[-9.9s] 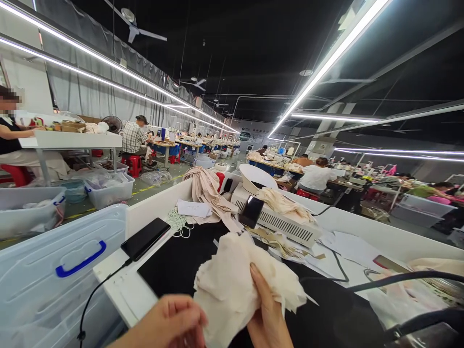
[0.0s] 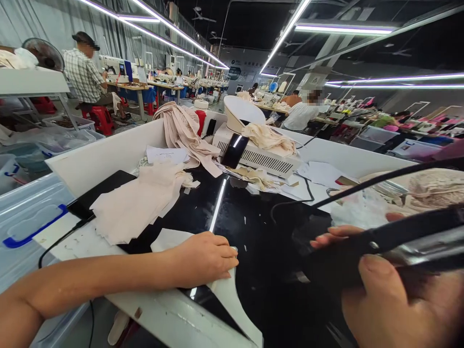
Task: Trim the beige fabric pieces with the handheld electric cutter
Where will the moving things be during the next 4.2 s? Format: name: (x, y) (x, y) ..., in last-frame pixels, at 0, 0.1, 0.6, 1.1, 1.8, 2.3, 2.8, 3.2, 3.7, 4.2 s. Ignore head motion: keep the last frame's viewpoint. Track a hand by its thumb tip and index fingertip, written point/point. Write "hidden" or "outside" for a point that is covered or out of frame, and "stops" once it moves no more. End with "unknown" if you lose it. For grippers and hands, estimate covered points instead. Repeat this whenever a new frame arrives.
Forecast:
single beige fabric piece: (214, 280) (215, 284) (206, 282) (199, 278) (195, 275) stops
black handheld electric cutter: (392, 261) (378, 246) (336, 218) (337, 220) (336, 220) (331, 219) (332, 220) (339, 220) (332, 220) (329, 218)
left hand: (227, 274)/(227, 270) (227, 276)/(229, 271) (232, 288)/(234, 273) (230, 286)/(231, 271) stops
right hand: (330, 235)/(366, 222) (314, 231)/(363, 216) (287, 207)/(312, 201) (293, 209)/(307, 203) (294, 210)/(304, 205) (288, 212)/(302, 203) (289, 212)/(301, 205) (290, 210)/(302, 205) (286, 209)/(299, 205) (279, 206)/(295, 204)

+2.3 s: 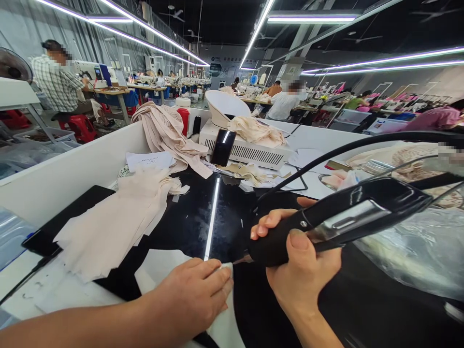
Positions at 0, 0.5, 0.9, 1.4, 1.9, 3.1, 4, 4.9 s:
single beige fabric piece: (192, 293) (192, 293) (192, 292) (193, 291) (194, 292) (189, 276) (186, 270) (185, 268)
black handheld electric cutter: (335, 220) (336, 222) (345, 221) (337, 222) (333, 219) (397, 297) (400, 325) (408, 347)
left hand: (230, 296)/(229, 280) (232, 294)/(230, 281) (234, 294)/(230, 281) (231, 297)/(231, 279) (233, 296)/(231, 278) (216, 267)/(226, 263) (244, 340)/(230, 318) (239, 337)/(230, 318)
right hand: (286, 217)/(298, 202) (287, 218)/(297, 204) (288, 215)/(299, 203) (282, 213)/(296, 204) (274, 210)/(291, 204) (355, 270)/(361, 241) (329, 303)/(336, 247) (356, 322)/(353, 274)

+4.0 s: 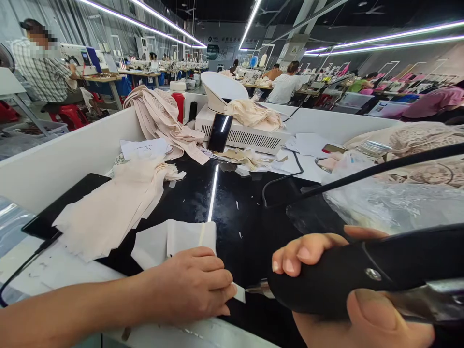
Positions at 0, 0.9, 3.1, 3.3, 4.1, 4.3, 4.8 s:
single beige fabric piece: (185, 249) (184, 249) (195, 244) (194, 244) (191, 243) (196, 246) (211, 254)
black handheld electric cutter: (377, 278) (382, 295) hidden hidden (355, 280) (365, 275) (402, 226)
left hand: (239, 305)/(227, 289) (235, 304)/(227, 289) (225, 276)/(219, 285) (229, 277)/(223, 284) (228, 279)/(222, 285) (229, 267)/(230, 267) (205, 271)/(197, 285)
right hand: (314, 263)/(325, 218) (337, 277)/(339, 240) unknown

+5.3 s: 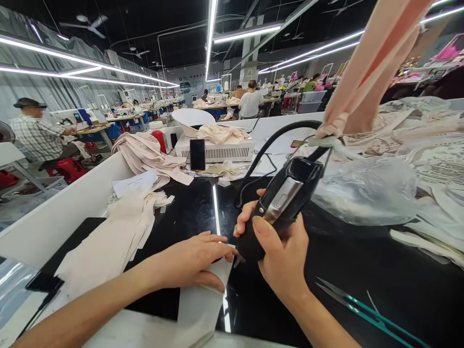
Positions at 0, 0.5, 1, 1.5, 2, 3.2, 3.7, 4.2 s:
single beige fabric piece: (203, 300) (198, 304) (197, 305) (197, 307) (197, 307) (200, 288) (195, 297) (202, 297)
black handheld electric cutter: (281, 205) (262, 208) (259, 208) (266, 212) (265, 222) (265, 218) (282, 237) hidden
left hand: (226, 292)/(232, 270) (215, 298)/(224, 264) (214, 298)/(223, 270) (217, 300)/(223, 270) (215, 296)/(227, 270) (196, 261)/(211, 256) (197, 260)/(210, 261) (202, 264)/(212, 261)
right hand: (242, 208)/(255, 204) (229, 214)/(237, 210) (226, 216)/(233, 214) (229, 219)/(235, 211) (226, 230)/(241, 210) (228, 221)/(247, 209) (258, 237)/(268, 217) unknown

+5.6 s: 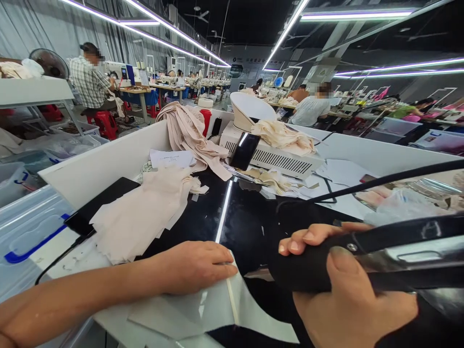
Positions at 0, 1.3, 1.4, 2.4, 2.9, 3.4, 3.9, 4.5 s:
single beige fabric piece: (214, 304) (218, 307) (218, 308) (206, 281) (210, 283) (235, 297) (230, 240) (244, 206)
black handheld electric cutter: (377, 259) (387, 279) (389, 275) (418, 306) (405, 284) (443, 281) outside outside
left hand: (224, 270)/(231, 273) (223, 286)/(235, 293) (223, 287)/(234, 292) (235, 310)/(239, 314) (238, 316)/(240, 316) (237, 283)/(236, 286) (242, 199)/(245, 196) (234, 187)/(229, 180)
right hand: (310, 228)/(337, 226) (324, 254)/(344, 249) (326, 253)/(352, 251) (370, 287)/(380, 273) (336, 262)/(353, 259) unknown

